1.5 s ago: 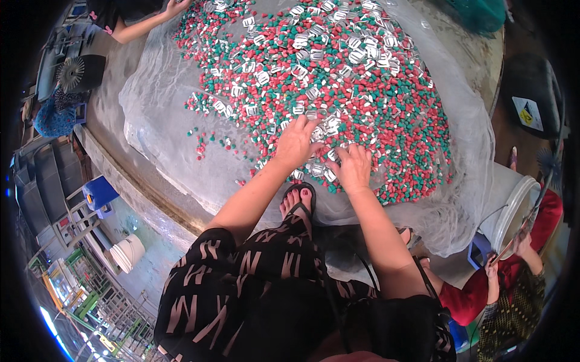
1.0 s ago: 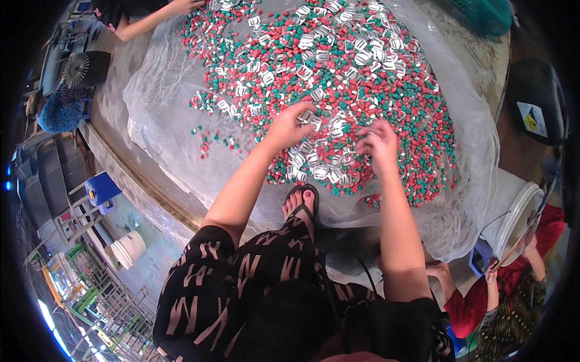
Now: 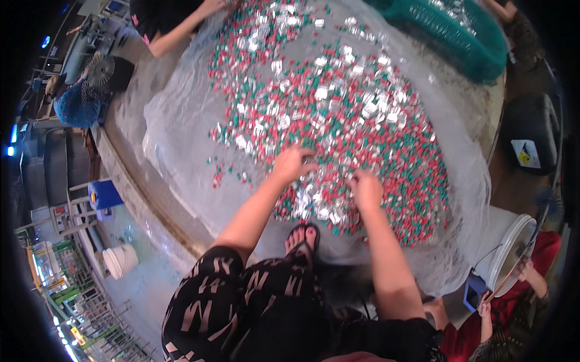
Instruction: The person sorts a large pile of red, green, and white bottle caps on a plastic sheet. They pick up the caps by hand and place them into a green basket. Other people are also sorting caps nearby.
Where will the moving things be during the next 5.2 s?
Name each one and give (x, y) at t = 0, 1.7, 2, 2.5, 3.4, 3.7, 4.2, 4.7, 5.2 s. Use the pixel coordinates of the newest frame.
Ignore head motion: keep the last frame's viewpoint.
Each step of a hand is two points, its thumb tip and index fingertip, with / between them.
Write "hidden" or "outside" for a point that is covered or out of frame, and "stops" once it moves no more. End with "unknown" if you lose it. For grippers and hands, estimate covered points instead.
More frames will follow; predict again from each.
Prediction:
handful of silver metal buckles: (307, 160) (280, 191) (289, 193) (296, 201) (350, 186) (407, 131) hidden hidden hidden
left hand: (314, 164)/(310, 153) (291, 197)/(287, 189) (301, 198)/(294, 195) (300, 207)/(298, 194) (347, 161)/(360, 159) (402, 105)/(418, 111) (405, 54)/(407, 60) (313, 205)/(313, 196) (321, 219)/(322, 210)
right hand: (348, 182)/(355, 177) (340, 207)/(349, 198) (340, 205)/(346, 200) (332, 219)/(331, 210) (341, 191)/(355, 175) (422, 188)/(434, 179) (415, 194)/(420, 190) (344, 209)/(349, 201) (354, 199)/(355, 191)

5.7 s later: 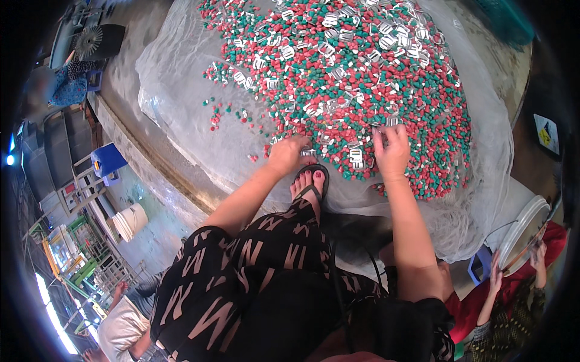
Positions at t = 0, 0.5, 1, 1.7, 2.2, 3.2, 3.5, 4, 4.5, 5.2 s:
handful of silver metal buckles: (306, 152) (288, 146) (299, 141) (318, 136) (332, 114) (357, 71) (357, 57) (341, 60) (270, 37) (358, 67)
left hand: (310, 156)/(307, 146) (296, 151)/(298, 141) (312, 150)/(310, 145) (329, 147)/(328, 139) (263, 92)/(258, 75) (371, 85)/(362, 78) (372, 66)/(361, 60) (354, 70)/(355, 56) (286, 44)/(284, 27) (364, 75)/(377, 72)
right hand: (377, 134)/(381, 127) (356, 145)/(359, 139) (363, 151)/(362, 144) (370, 171)/(372, 160) (372, 166)/(373, 152) (378, 145)/(384, 141) (415, 123)/(415, 127) (417, 107)/(419, 110) (421, 98)/(422, 99) (430, 126)/(432, 125)

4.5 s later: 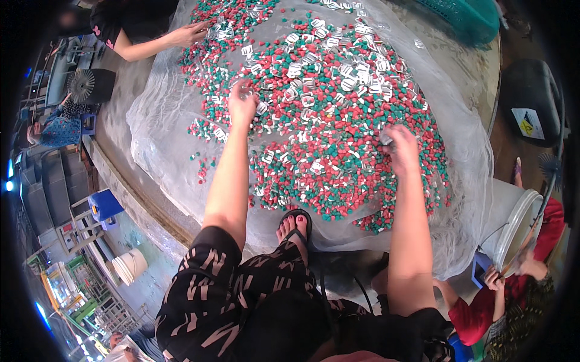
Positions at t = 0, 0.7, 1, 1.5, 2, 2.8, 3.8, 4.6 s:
handful of silver metal buckles: (245, 92) (324, 114) (366, 130) (361, 175) (377, 179) (419, 149) hidden hidden
single silver metal buckle: (419, 43) (419, 43) (419, 43) (419, 43) (419, 43) (419, 43) (419, 43) (408, 26)
left hand: (260, 98)/(256, 81) (331, 121)/(342, 116) (367, 138)/(367, 127) (353, 182)/(357, 173) (363, 192)/(369, 187) (413, 136)/(426, 131) (391, 97)/(386, 77) (419, 43)/(413, 35)
right hand: (389, 131)/(390, 132) (402, 156)/(404, 154) (372, 164)/(384, 159) (400, 160)/(408, 163) (388, 178)/(396, 171) (424, 147)/(433, 142) (426, 113)/(436, 100) (439, 98)/(450, 87)

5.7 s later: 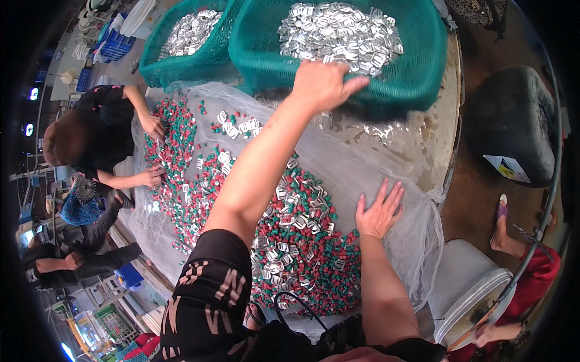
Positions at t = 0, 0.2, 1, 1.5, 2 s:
green mesh-lined basket of metal buckles: (337, 47) (342, 88) (333, 114) stops
left hand: (366, 85)/(339, 80) (358, 157)/(333, 141) (343, 93)/(331, 70) (337, 97)/(342, 92) (331, 61)/(315, 58)
right hand: (364, 196)/(387, 179) (364, 199)/(385, 184) (361, 203)/(377, 188) stops

